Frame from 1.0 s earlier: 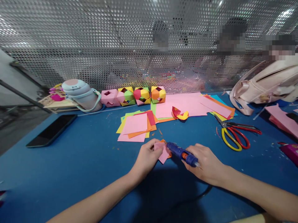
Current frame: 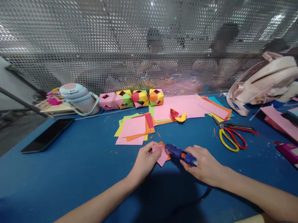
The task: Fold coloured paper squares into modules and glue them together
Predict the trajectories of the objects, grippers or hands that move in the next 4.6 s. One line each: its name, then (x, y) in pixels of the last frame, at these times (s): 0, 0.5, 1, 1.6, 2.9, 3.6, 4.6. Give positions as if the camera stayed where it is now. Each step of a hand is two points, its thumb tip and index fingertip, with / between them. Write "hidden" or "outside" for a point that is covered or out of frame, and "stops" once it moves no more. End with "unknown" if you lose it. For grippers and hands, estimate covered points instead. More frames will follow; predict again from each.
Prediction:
blue hot glue gun: (181, 155) (192, 134) stops
pink and orange paper module: (162, 154) (162, 152) (163, 155) (161, 156) (164, 160) (167, 168) (162, 157)
left hand: (162, 150)/(161, 152) (162, 148)/(160, 150) (162, 151)/(162, 152) (162, 150)/(161, 152) (161, 148)/(162, 151) (162, 158)/(163, 161) (164, 150)/(164, 148)
right hand: (183, 162)/(184, 160) (188, 140)/(187, 141) (195, 159)/(202, 162) (166, 149)/(165, 149) (169, 149)/(164, 152) (166, 154)/(167, 160) (166, 149)/(168, 152)

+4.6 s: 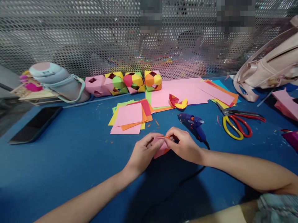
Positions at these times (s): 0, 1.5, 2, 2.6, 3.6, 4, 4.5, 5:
blue hot glue gun: (193, 124) (193, 124) (192, 122) (180, 137) (178, 140) (180, 140) (179, 139) (184, 120)
pink and orange paper module: (161, 147) (157, 141) (156, 136) (157, 139) (157, 141) (157, 141) (157, 140) (154, 138)
left hand: (163, 140)/(163, 137) (158, 133)/(158, 133) (157, 129)/(157, 130) (158, 132)/(157, 138) (160, 133)/(161, 136) (159, 133)/(161, 135) (158, 132)/(160, 132) (154, 129)/(156, 131)
right hand: (166, 138)/(167, 142) (202, 129)/(197, 119) (192, 133)/(192, 127) (179, 143)/(182, 142) (183, 143)/(184, 143) (183, 143)/(184, 144) (182, 143)/(183, 142) (182, 124)/(184, 124)

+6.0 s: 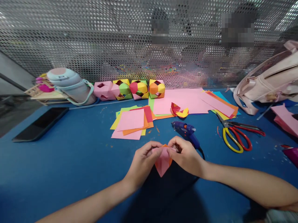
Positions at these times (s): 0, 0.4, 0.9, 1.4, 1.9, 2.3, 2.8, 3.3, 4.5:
pink and orange paper module: (162, 160) (162, 161) (162, 162) (164, 165) (163, 167) (162, 162) (163, 159) (165, 160) (166, 164)
left hand: (161, 148)/(163, 150) (160, 148)/(161, 151) (161, 149)/(164, 152) (164, 153)/(165, 155) (163, 156)/(164, 159) (160, 151)/(160, 155) (161, 150)/(158, 151) (164, 150)/(167, 154) (167, 154)/(164, 161)
right hand: (167, 149)/(169, 151) (167, 151)/(166, 151) (169, 151)/(169, 155) (168, 152)/(168, 153) (167, 156)/(171, 161) (167, 155)/(166, 156) (168, 153)/(165, 152) (168, 152)/(167, 154) (168, 152)/(167, 158)

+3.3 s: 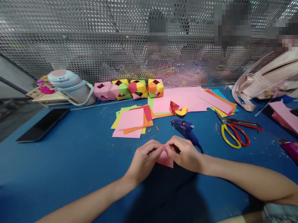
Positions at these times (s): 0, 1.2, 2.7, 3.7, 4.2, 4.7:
blue hot glue gun: (185, 129) (185, 129) (185, 129) (129, 118) (86, 125) (83, 127)
pink and orange paper module: (165, 157) (166, 160) (201, 112) stops
left hand: (163, 147)/(166, 151) (166, 150)/(163, 157) (163, 145)/(156, 158) (128, 193)/(123, 203) (66, 191)/(61, 204) (65, 187)/(64, 197)
right hand: (167, 148)/(166, 150) (168, 149)/(166, 155) (191, 138)/(190, 134) (121, 123)/(127, 124) (72, 138)/(87, 140) (124, 131)/(123, 125)

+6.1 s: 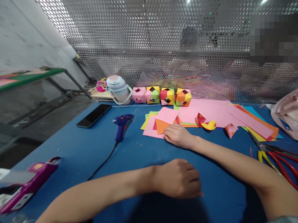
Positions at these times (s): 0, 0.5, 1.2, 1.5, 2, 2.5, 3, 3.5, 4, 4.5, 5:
pink paper square: hidden hidden (182, 137) (188, 141) (195, 152) (192, 154) stops
left hand: (205, 200)/(193, 187) (188, 183)/(180, 180) (175, 132)/(175, 127) (182, 139)/(180, 127) (182, 143)/(187, 135) (179, 142)/(185, 140) (179, 143)/(183, 147) stops
right hand: (164, 136)/(166, 137) (172, 120)/(171, 123) (198, 150)/(192, 148) (204, 140)/(201, 132) (199, 139)/(199, 140) (201, 154)/(199, 157) (198, 161)/(198, 162) (201, 164)/(201, 167) stops

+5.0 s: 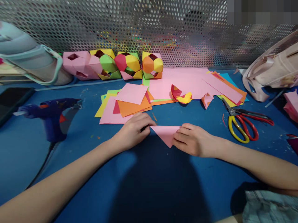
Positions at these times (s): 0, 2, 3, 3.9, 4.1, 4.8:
pink paper square: (167, 134) (167, 134) (162, 129) (169, 134) stops
left hand: (149, 124)/(156, 128) (163, 148)/(165, 151) (173, 150)/(171, 143) (177, 156)/(171, 148) stops
right hand: (177, 143)/(178, 144) (176, 145)/(178, 146) (171, 136)/(166, 133) (159, 124)/(159, 124) (158, 124)/(159, 123) (158, 125)/(152, 128)

